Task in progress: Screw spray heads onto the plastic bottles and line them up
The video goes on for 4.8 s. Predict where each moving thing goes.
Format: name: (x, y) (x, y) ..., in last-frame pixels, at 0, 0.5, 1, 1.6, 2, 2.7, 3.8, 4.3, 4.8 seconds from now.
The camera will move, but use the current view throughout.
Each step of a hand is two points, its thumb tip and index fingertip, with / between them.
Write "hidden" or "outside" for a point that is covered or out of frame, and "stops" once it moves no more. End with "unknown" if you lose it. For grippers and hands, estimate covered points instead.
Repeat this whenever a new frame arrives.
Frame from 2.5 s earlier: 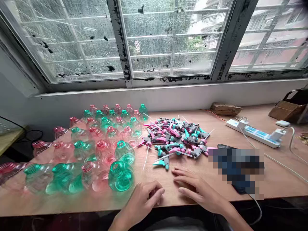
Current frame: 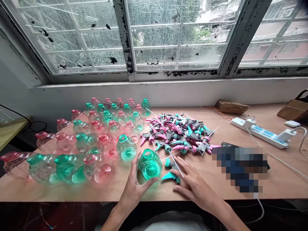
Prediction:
green plastic bottle: (150, 165) (146, 167) (157, 177) (160, 175) (163, 174) (166, 180) stops
teal and grey spray head: (172, 176) (207, 171) (217, 167) (190, 170) (196, 170) (199, 175) stops
left hand: (155, 175)/(141, 152) (152, 178)/(138, 158) (157, 192)/(148, 164) (158, 183)/(150, 159) (163, 185)/(149, 153) (163, 206)/(147, 155) (158, 196)/(149, 157) (159, 201)/(151, 158) (161, 204)/(148, 155)
right hand: (174, 187)/(169, 172) (209, 156)/(201, 159) (234, 159)/(220, 159) (184, 183)/(180, 168) (188, 177)/(185, 179) (185, 181)/(184, 171) (187, 180)/(181, 177) (187, 181)/(183, 173) (188, 181)/(183, 172)

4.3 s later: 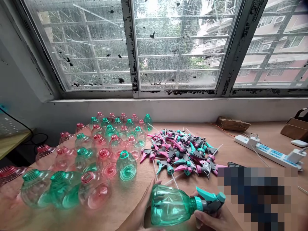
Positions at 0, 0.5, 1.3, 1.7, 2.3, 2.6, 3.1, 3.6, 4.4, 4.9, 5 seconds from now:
left hand: outside/(154, 178) outside/(150, 174) (160, 221)/(153, 178) (159, 220)/(152, 178) (163, 222)/(151, 176) (165, 229)/(157, 180) (164, 226)/(157, 180) outside/(155, 179) (161, 224)/(153, 179) outside/(154, 179) outside/(154, 180)
right hand: (195, 210)/(189, 199) (196, 210)/(190, 198) (195, 208)/(191, 209) (194, 209)/(189, 204) (196, 207)/(190, 197) (195, 207)/(190, 197) (195, 208)/(190, 198) (196, 209)/(191, 200) (197, 206)/(190, 196) stops

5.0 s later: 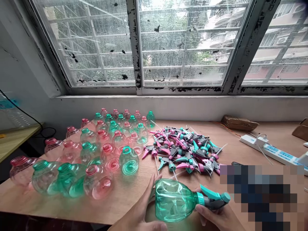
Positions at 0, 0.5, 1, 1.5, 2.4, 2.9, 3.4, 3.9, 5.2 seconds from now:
left hand: outside/(155, 175) (165, 225)/(157, 174) (164, 226)/(154, 173) outside/(155, 173) (165, 222)/(154, 172) (165, 228)/(155, 173) (164, 218)/(154, 172) (162, 218)/(155, 174) (159, 215)/(156, 175)
right hand: (197, 204)/(191, 192) (197, 204)/(191, 195) (197, 204)/(193, 194) (197, 203)/(193, 194) (196, 203)/(192, 195) (197, 202)/(192, 193) (196, 203)/(192, 195) (196, 203)/(192, 195) (196, 202)/(191, 198)

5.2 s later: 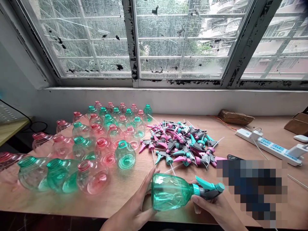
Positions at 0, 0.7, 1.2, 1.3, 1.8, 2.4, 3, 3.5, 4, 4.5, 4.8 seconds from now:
left hand: (155, 208)/(153, 170) (159, 220)/(155, 170) (159, 219)/(154, 171) (158, 213)/(154, 171) (158, 213)/(153, 171) (156, 208)/(151, 169) (160, 219)/(151, 168) (159, 217)/(152, 169) (159, 220)/(154, 171) outside/(151, 168) (157, 211)/(152, 171)

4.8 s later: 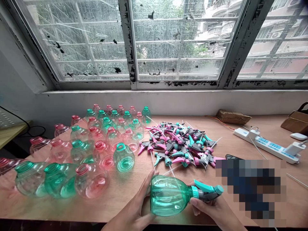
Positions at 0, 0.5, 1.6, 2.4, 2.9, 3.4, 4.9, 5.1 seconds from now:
left hand: (156, 214)/(151, 173) (155, 210)/(150, 171) (158, 221)/(154, 173) (158, 214)/(152, 170) (157, 215)/(150, 172) (157, 218)/(150, 172) (155, 207)/(154, 174) (157, 220)/(151, 171)
right hand: (192, 198)/(187, 193) (191, 197)/(186, 189) (191, 198)/(187, 189) (192, 198)/(188, 190) (192, 198)/(188, 192) (192, 197)/(188, 187) (195, 195)/(194, 192) (193, 202)/(190, 195)

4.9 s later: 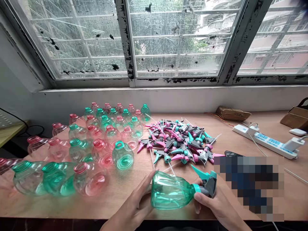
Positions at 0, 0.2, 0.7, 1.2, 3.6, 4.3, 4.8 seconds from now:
green plastic bottle: (171, 191) (169, 192) (167, 195) (167, 193) (181, 111) stops
teal and grey spray head: (207, 184) (209, 191) (208, 194) (208, 196) (183, 99) (180, 98) (180, 98)
left hand: (154, 204)/(153, 172) (156, 217)/(150, 169) (157, 217)/(153, 172) (151, 208)/(152, 171) unknown
right hand: (194, 191)/(193, 189) (192, 199)/(189, 191) (189, 202)/(188, 195) (187, 202)/(185, 189) (184, 104)/(185, 105) (192, 106)/(195, 98) (203, 209)/(191, 184)

